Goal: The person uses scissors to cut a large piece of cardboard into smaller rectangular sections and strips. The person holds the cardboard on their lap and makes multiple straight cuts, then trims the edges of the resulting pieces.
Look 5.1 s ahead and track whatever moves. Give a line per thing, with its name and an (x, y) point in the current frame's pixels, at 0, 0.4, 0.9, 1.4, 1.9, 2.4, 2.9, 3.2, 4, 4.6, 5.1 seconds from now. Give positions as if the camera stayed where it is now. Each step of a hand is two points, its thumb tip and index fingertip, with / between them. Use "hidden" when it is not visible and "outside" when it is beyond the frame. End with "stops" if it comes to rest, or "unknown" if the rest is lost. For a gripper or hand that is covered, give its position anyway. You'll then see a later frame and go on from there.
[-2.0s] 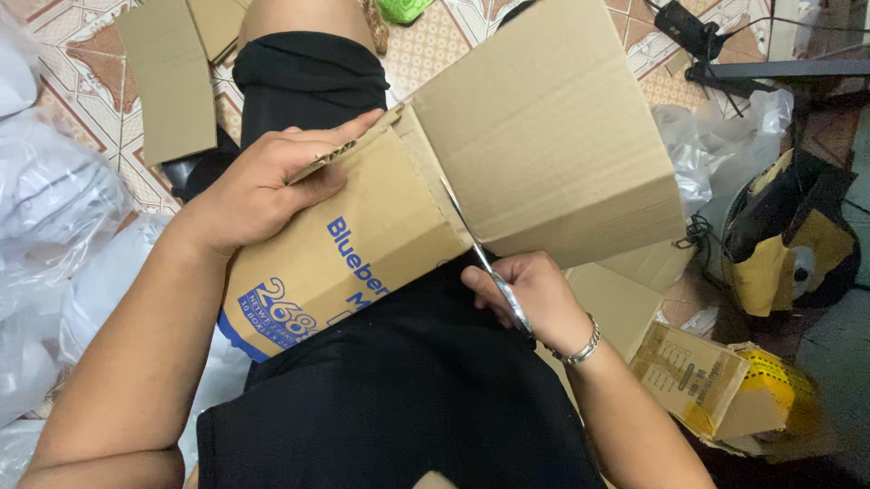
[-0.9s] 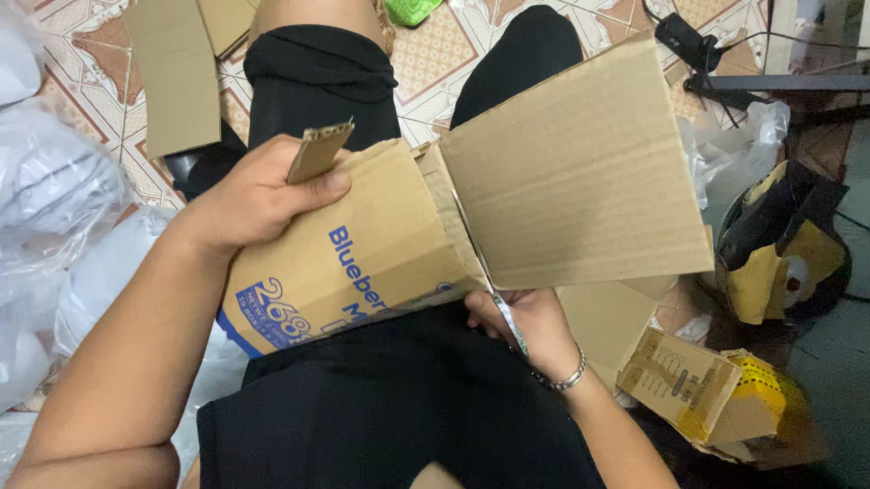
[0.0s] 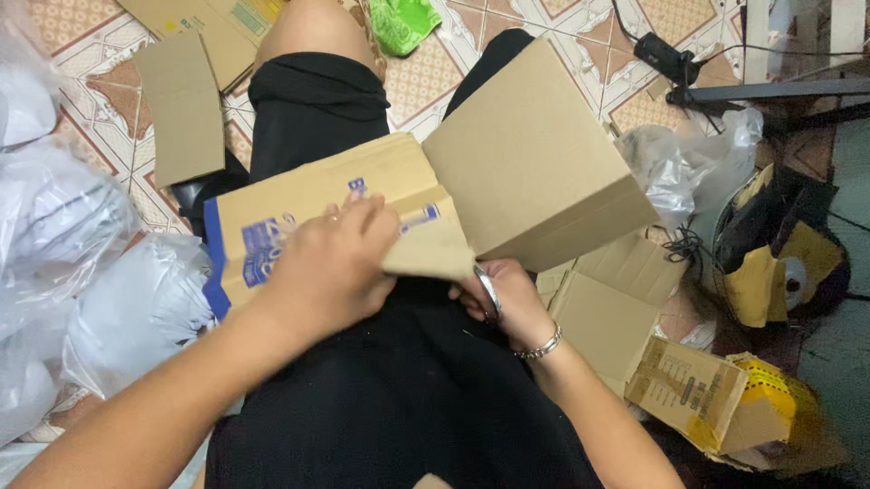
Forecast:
metal scissors: (484, 284) (481, 255) (468, 264) (541, 328) (498, 280) (477, 272) (480, 279) (482, 280) (480, 274) (472, 276) (463, 272)
cardboard with blue print: (324, 217) (343, 178) (334, 252) (321, 235) (324, 241) (337, 244) (339, 270) (342, 276) (352, 296) (344, 308) (347, 307)
plain rectangular cardboard panel: (537, 163) (532, 137) (522, 148) (533, 193) (533, 206) (537, 193) (537, 200) (539, 207) (546, 200) (553, 231) (544, 222)
small cardboard strip: (427, 257) (357, 194) (317, 184) (349, 223) (378, 294) (405, 333) (331, 185) (376, 167) (393, 197) (414, 216) (396, 204)
left hand: (389, 262)/(381, 220) (373, 234)/(343, 209) (360, 264)/(326, 230) (372, 270)/(340, 239) (383, 299)/(358, 275) (379, 311)/(383, 280) (386, 221)/(337, 208) (416, 226)/(367, 198) (418, 250)/(394, 223) (412, 260)/(388, 230) (401, 261)/(363, 231)
right hand: (453, 260)/(460, 297) (452, 237)/(460, 279) (444, 266)/(461, 291) (543, 355)/(540, 365) (503, 265)/(524, 332) (466, 269)/(478, 321) (468, 291)/(476, 320) (475, 294)/(480, 318) (469, 299)/(470, 316) (466, 297)/(485, 327) (451, 285)/(475, 325)

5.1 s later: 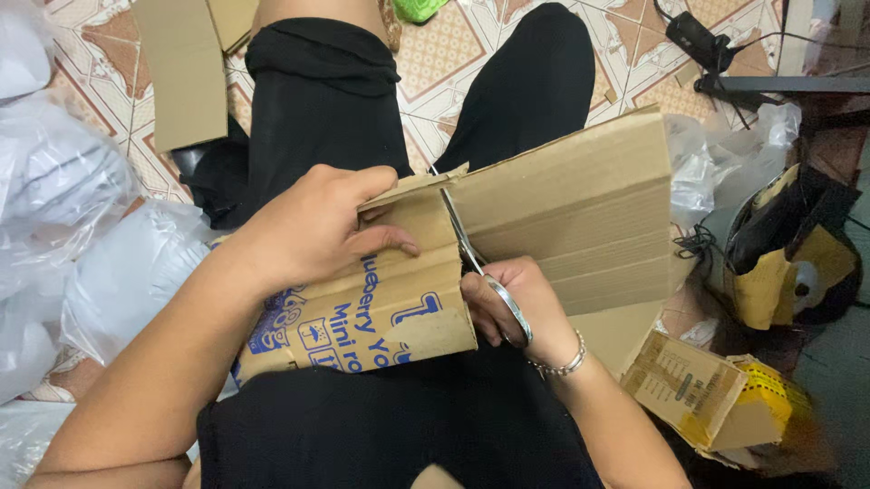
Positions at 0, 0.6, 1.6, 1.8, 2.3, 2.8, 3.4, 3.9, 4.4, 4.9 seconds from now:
metal scissors: (476, 264) (472, 256) (600, 240) (637, 246) (630, 172) (624, 177) (615, 202) (580, 221) (646, 233) (576, 186)
cardboard with blue print: (362, 292) (364, 284) (436, 54) (440, 80) (440, 80) (440, 80) (440, 80) (440, 80) hidden hidden
plain rectangular cardboard panel: (568, 217) (557, 193) (563, 251) (539, 248) (527, 194) (514, 204) (497, 189) (498, 194) (486, 30) (495, 52)
small cardboard strip: (415, 187) (383, 172) outside outside (459, 148) (447, 162) (403, 151) (447, 75) hidden hidden
left hand: (415, 248)/(379, 213) (400, 231)/(375, 204) outside (472, 40)/(443, 56) (455, 151)/(442, 152) (447, 169)/(432, 144) (400, 157)/(409, 149) (436, 85)/(433, 32) (413, 116)/(421, 108) (404, 193)/(417, 152)
right hand: (463, 276)/(484, 318) (456, 279)/(471, 298) (571, 257)/(584, 238) (596, 245)/(610, 244) (587, 180)/(613, 180) (580, 182)/(604, 174) (568, 220)/(590, 220) (550, 236)/(574, 224) (610, 222)/(616, 231) (523, 198)/(530, 197)

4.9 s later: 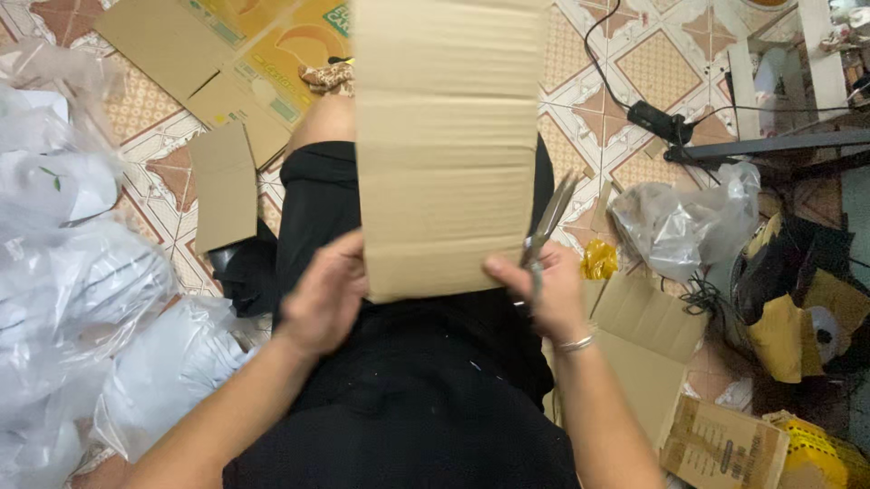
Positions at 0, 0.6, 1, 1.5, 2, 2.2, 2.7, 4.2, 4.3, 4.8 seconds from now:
metal scissors: (536, 247) (513, 292) (464, 297) (464, 285) (466, 286) (464, 288) (457, 286) (460, 275) (470, 278) (493, 326)
plain rectangular cardboard panel: (446, 147) (263, 166) (266, 161) (290, 183) (291, 195) (283, 196) (289, 197) (247, 192) (256, 184) (257, 158)
left hand: (378, 269)/(391, 232) (365, 218)/(370, 203) (386, 214)/(389, 198) (406, 232)/(411, 224) (407, 245)/(412, 236) (407, 250)/(412, 241) (397, 245)/(401, 236) (397, 258)/(392, 244) (395, 257)/(392, 245) (347, 207)/(349, 200)
right hand: (489, 262)/(497, 261) (474, 293)/(478, 277) (451, 322)/(443, 310) (445, 290)/(440, 306) (453, 285)/(443, 319) (450, 287)/(443, 322) (453, 292)/(434, 325) (462, 270)/(468, 327) (478, 271)/(487, 331) (498, 332)/(474, 368)

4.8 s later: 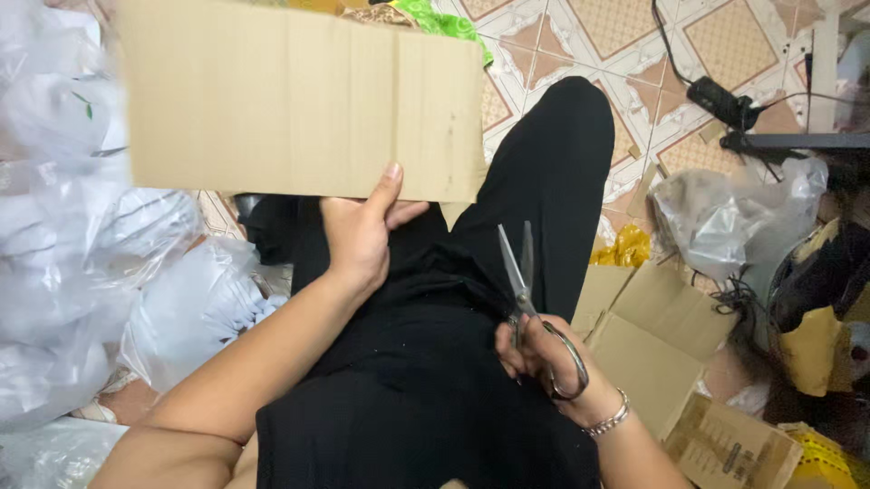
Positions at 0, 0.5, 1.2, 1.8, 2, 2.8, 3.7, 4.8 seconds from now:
metal scissors: (526, 307) (492, 280) (488, 268) (484, 262) (486, 264) (488, 261) (475, 284) (475, 269)
plain rectangular cardboard panel: (306, 106) (337, 133) (349, 151) (322, 156) (324, 149) (336, 173) (333, 146) (340, 161)
left hand: (391, 168)/(393, 161) (448, 212)/(445, 207) (451, 221)/(449, 219) (444, 229)/(441, 223) (448, 239)/(444, 231) (447, 261)/(447, 252) (394, 212)/(401, 200) (410, 231)/(419, 223)
right hand: (531, 313)/(500, 347) (468, 286)/(463, 294) (472, 268)/(466, 308) (479, 263)/(469, 318) (494, 258)/(460, 313) (472, 259)/(467, 311) (460, 295)/(461, 320) (462, 277)/(459, 317)

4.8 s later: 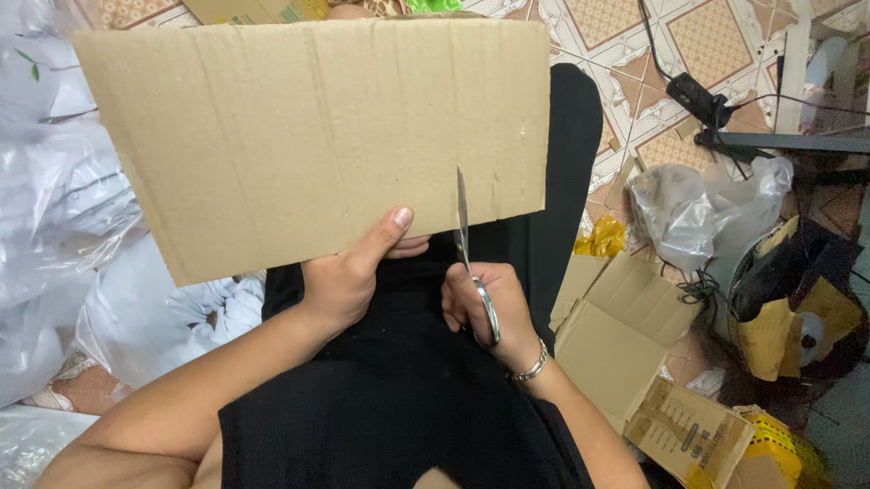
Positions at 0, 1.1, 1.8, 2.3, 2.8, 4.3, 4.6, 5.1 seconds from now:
metal scissors: (465, 255) (476, 247) (475, 244) (452, 269) (453, 257) (456, 257) (454, 252) (455, 264)
plain rectangular cardboard panel: (329, 140) (356, 164) (356, 156) (336, 117) (366, 132) (363, 147) (360, 146) (348, 136)
left hand: (401, 215)/(409, 207) (415, 245)/(418, 230) (413, 238)/(414, 219) (395, 189)/(398, 182) (420, 205)/(419, 206) (426, 222)/(425, 231) (422, 218)/(421, 226) (414, 217)/(410, 220)
right hand: (452, 264)/(447, 305) (482, 248)/(448, 295) (458, 243)/(454, 296) (440, 281)/(440, 313) (444, 271)/(430, 296) (441, 265)/(438, 310) (449, 260)/(446, 319) (470, 262)/(448, 323)

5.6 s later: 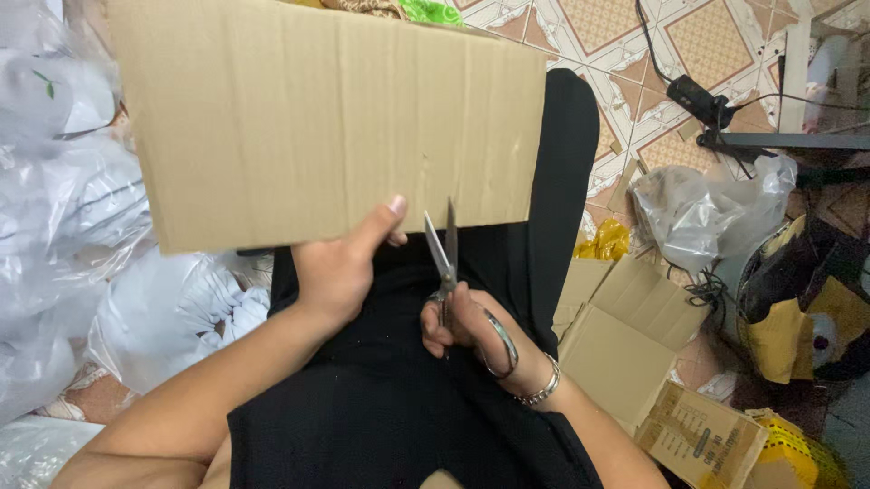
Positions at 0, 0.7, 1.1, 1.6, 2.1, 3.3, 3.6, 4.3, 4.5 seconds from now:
metal scissors: (450, 285) (461, 246) (459, 242) (476, 240) (449, 265) (450, 253) (452, 252) (462, 245) (461, 242)
plain rectangular cardboard panel: (333, 125) (372, 158) (370, 170) (405, 169) (339, 115) (384, 147) (371, 147) (414, 170) (405, 165)
left hand: (395, 198)/(390, 202) (431, 239)/(432, 242) (427, 243)/(429, 250) (399, 235)/(397, 226) (349, 184)/(345, 170) (402, 223)/(405, 221) (398, 216)/(397, 217) (414, 245)/(414, 242) (409, 245)/(407, 242)
right hand: (461, 279)/(431, 333) (469, 247)/(433, 291) (451, 245)/(437, 298) (463, 237)/(458, 294) (446, 276)/(435, 312) (445, 260)/(433, 308) (440, 262)/(440, 315) (476, 245)/(435, 292) (460, 249)/(432, 294)

